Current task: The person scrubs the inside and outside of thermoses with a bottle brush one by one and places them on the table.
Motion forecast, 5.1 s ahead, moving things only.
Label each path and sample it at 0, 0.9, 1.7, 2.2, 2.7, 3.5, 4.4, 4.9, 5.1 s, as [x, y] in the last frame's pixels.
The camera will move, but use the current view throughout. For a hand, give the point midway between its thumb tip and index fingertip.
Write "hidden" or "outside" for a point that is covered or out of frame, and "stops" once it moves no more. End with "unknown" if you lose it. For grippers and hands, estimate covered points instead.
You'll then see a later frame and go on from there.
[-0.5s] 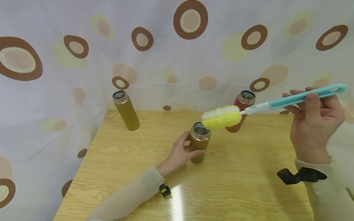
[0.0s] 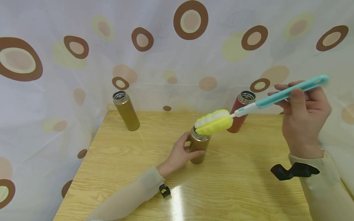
gold thermos: [200, 144] [199, 145] [199, 145] [199, 145] [199, 145] [198, 143] [195, 130] [191, 130] [190, 131]
yellow sponge bottle brush with teal handle: [256, 106] [241, 103] [235, 103] [228, 106] [225, 108] [220, 116] [205, 125] [205, 125] [210, 123]
left hand: [204, 141] [204, 140] [204, 140] [204, 140] [204, 139] [203, 140] [200, 131] [197, 131] [195, 132]
right hand: [290, 87] [264, 83] [254, 85] [242, 89] [237, 93] [232, 102] [219, 116] [223, 117] [230, 112]

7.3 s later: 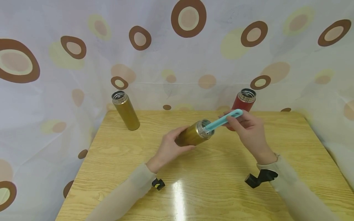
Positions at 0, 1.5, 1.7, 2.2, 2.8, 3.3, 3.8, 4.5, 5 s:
yellow sponge bottle brush with teal handle: [207, 128] [211, 124] [217, 121] [206, 128] [218, 121] [208, 127] [215, 123] [212, 126] [218, 124]
right hand: [229, 116] [238, 114] [246, 110] [230, 120] [240, 111] [226, 119] [238, 113] [232, 115] [239, 113]

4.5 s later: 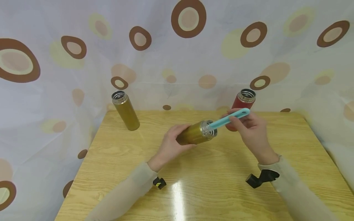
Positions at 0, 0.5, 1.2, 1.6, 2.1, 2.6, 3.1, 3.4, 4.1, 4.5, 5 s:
gold thermos: [196, 133] [195, 132] [195, 133] [196, 133] [194, 133] [197, 134] [195, 133] [192, 132] [188, 133] [185, 132] [184, 132]
yellow sponge bottle brush with teal handle: [211, 126] [217, 124] [211, 127] [212, 127] [221, 123] [210, 128] [216, 124] [221, 123] [223, 122] [228, 119] [233, 116]
left hand: [197, 134] [196, 133] [196, 134] [197, 134] [195, 134] [198, 135] [196, 134] [194, 133] [190, 134] [188, 134] [187, 132]
right hand: [231, 115] [239, 113] [232, 117] [232, 117] [243, 111] [228, 119] [238, 114] [244, 112] [250, 110] [255, 107] [262, 104]

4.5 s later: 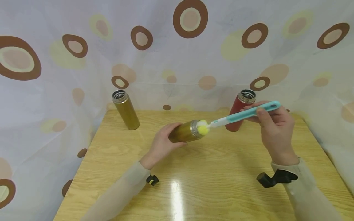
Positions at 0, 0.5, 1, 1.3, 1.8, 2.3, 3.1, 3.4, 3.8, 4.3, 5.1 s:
gold thermos: [185, 132] [184, 131] [181, 130] [180, 130] [178, 129] [177, 129] [175, 126] [174, 126] [175, 125] [177, 125] [179, 124]
yellow sponge bottle brush with teal handle: [228, 119] [234, 117] [238, 115] [239, 113] [237, 114] [236, 119] [248, 110] [245, 107] [245, 109] [245, 111] [246, 114]
left hand: [188, 134] [188, 132] [185, 131] [184, 130] [183, 129] [182, 130] [178, 128] [178, 128] [178, 128] [180, 128] [183, 127]
right hand: [255, 108] [263, 104] [267, 103] [268, 101] [258, 106] [251, 112] [265, 104] [259, 105] [260, 105] [265, 102] [268, 103]

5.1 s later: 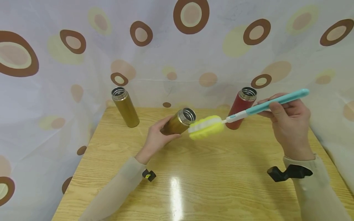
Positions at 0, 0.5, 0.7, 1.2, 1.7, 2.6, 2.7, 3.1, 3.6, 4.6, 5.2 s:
gold thermos: [179, 122] [184, 129] [188, 129] [183, 124] [176, 123] [174, 122] [172, 122] [164, 119] [171, 122] [177, 121] [179, 122]
yellow sponge bottle brush with teal handle: [248, 112] [244, 107] [244, 102] [252, 101] [253, 104] [248, 106] [243, 106] [229, 116] [231, 124] [229, 128] [231, 125]
left hand: [183, 125] [188, 129] [190, 130] [187, 126] [182, 121] [178, 119] [176, 118] [170, 115] [176, 118] [181, 114] [181, 113]
right hand: [270, 101] [269, 98] [269, 94] [275, 95] [277, 97] [278, 102] [274, 105] [255, 123] [242, 132] [237, 131] [237, 130]

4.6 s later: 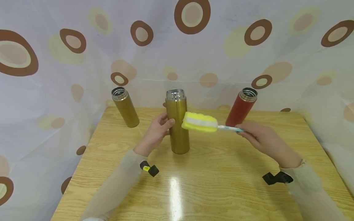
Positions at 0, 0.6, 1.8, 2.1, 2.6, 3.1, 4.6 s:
gold thermos: [178, 121] [180, 122] [180, 119] [180, 117] [183, 126] stops
yellow sponge bottle brush with teal handle: [230, 128] [231, 125] [225, 137] [225, 141] [230, 115] [229, 120] [229, 116]
right hand: [237, 131] [238, 130] [235, 137] [236, 139] [240, 120] [238, 125] [238, 121]

